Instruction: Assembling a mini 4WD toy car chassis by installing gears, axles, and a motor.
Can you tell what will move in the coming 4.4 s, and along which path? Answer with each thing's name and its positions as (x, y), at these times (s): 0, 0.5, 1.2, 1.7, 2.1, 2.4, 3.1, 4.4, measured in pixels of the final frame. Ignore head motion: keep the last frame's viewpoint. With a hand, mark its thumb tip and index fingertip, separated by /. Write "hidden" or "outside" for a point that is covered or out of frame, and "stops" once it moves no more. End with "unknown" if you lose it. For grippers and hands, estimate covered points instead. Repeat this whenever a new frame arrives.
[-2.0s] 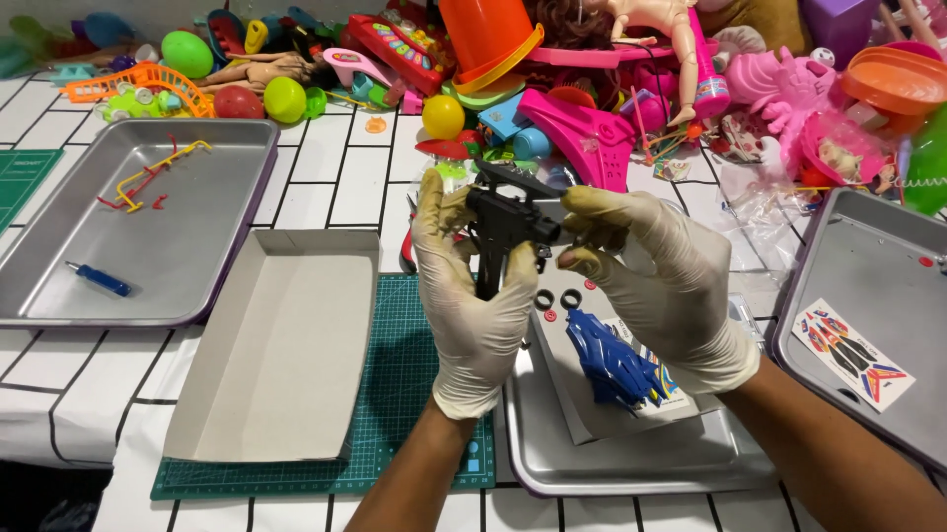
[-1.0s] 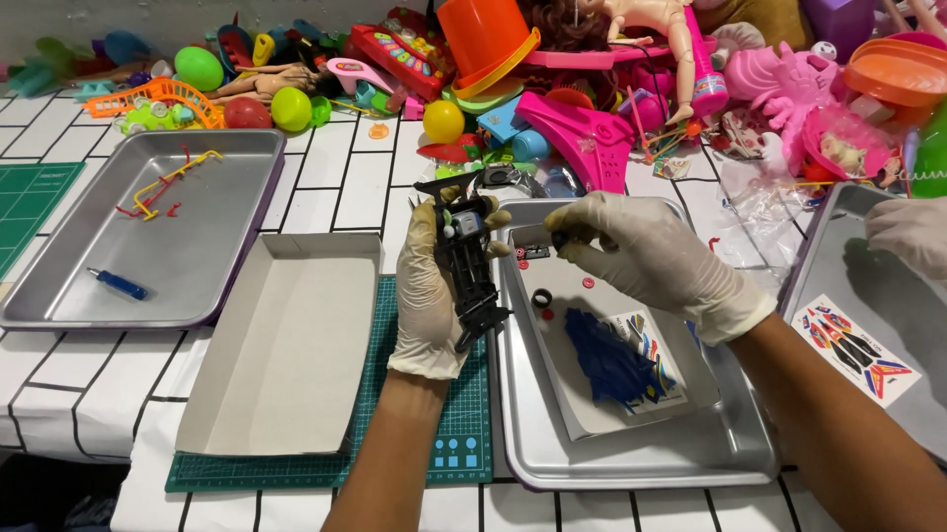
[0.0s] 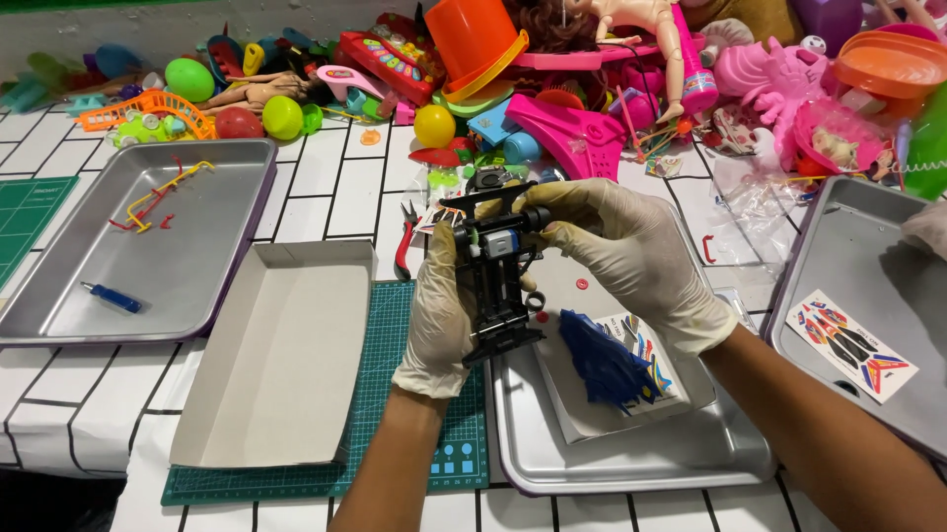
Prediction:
black toy car chassis: (497, 270) (527, 267) (533, 264) (536, 265) (539, 263) (545, 262) (541, 279) (536, 292)
small black wheel: (536, 219) (551, 211) (552, 209) (554, 214) (554, 209) (556, 207) hidden hidden
left hand: (441, 212)/(520, 225) (478, 218)/(521, 215) (533, 264)/(533, 195) (537, 267)/(535, 199) (546, 277)/(531, 193) (563, 289)/(530, 192) (521, 246)/(516, 215) (529, 254)/(525, 233)
right hand: (527, 226)/(527, 189) (537, 231)/(543, 188) (543, 231)/(548, 193) (546, 225)/(553, 189) (553, 227)/(559, 193) (553, 227)/(554, 189) (541, 245)/(536, 214) (541, 247)/(541, 235)

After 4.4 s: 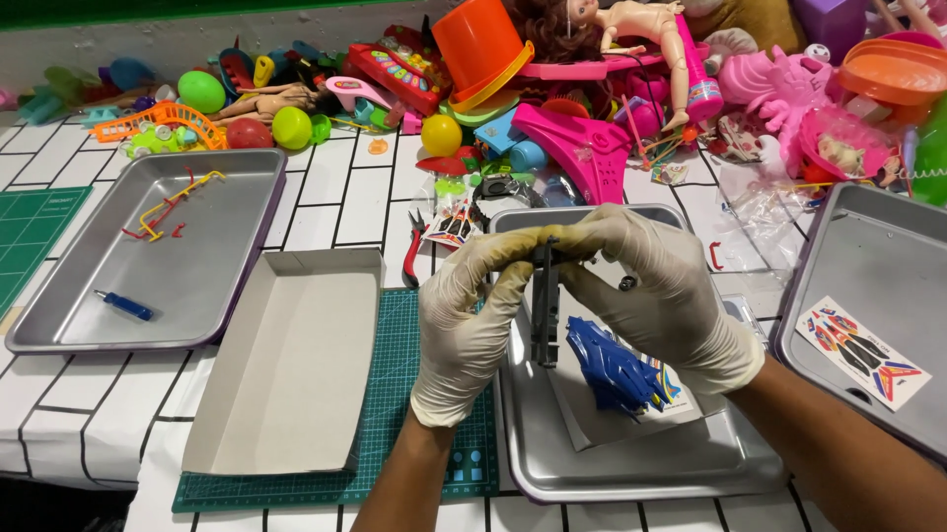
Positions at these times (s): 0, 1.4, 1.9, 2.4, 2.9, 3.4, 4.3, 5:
black toy car chassis: (545, 300) (484, 283) (487, 288) (526, 290) (529, 297) (532, 293) (532, 282) (534, 277)
small black wheel: hidden hidden (538, 249) (542, 261) stops
left hand: (537, 263)/(534, 242) (433, 212)/(504, 219) (456, 234)/(476, 218) (514, 237)/(497, 222) (520, 236)/(502, 215) (527, 263)/(494, 208) (542, 276)/(508, 200) (543, 284)/(507, 189)
right hand: (549, 256)/(550, 244) (590, 256)/(573, 252) (541, 261)/(541, 234) (533, 274)/(531, 236) (531, 276)/(523, 246) (555, 275)/(547, 232) (560, 276)/(547, 240) (564, 280)/(550, 240)

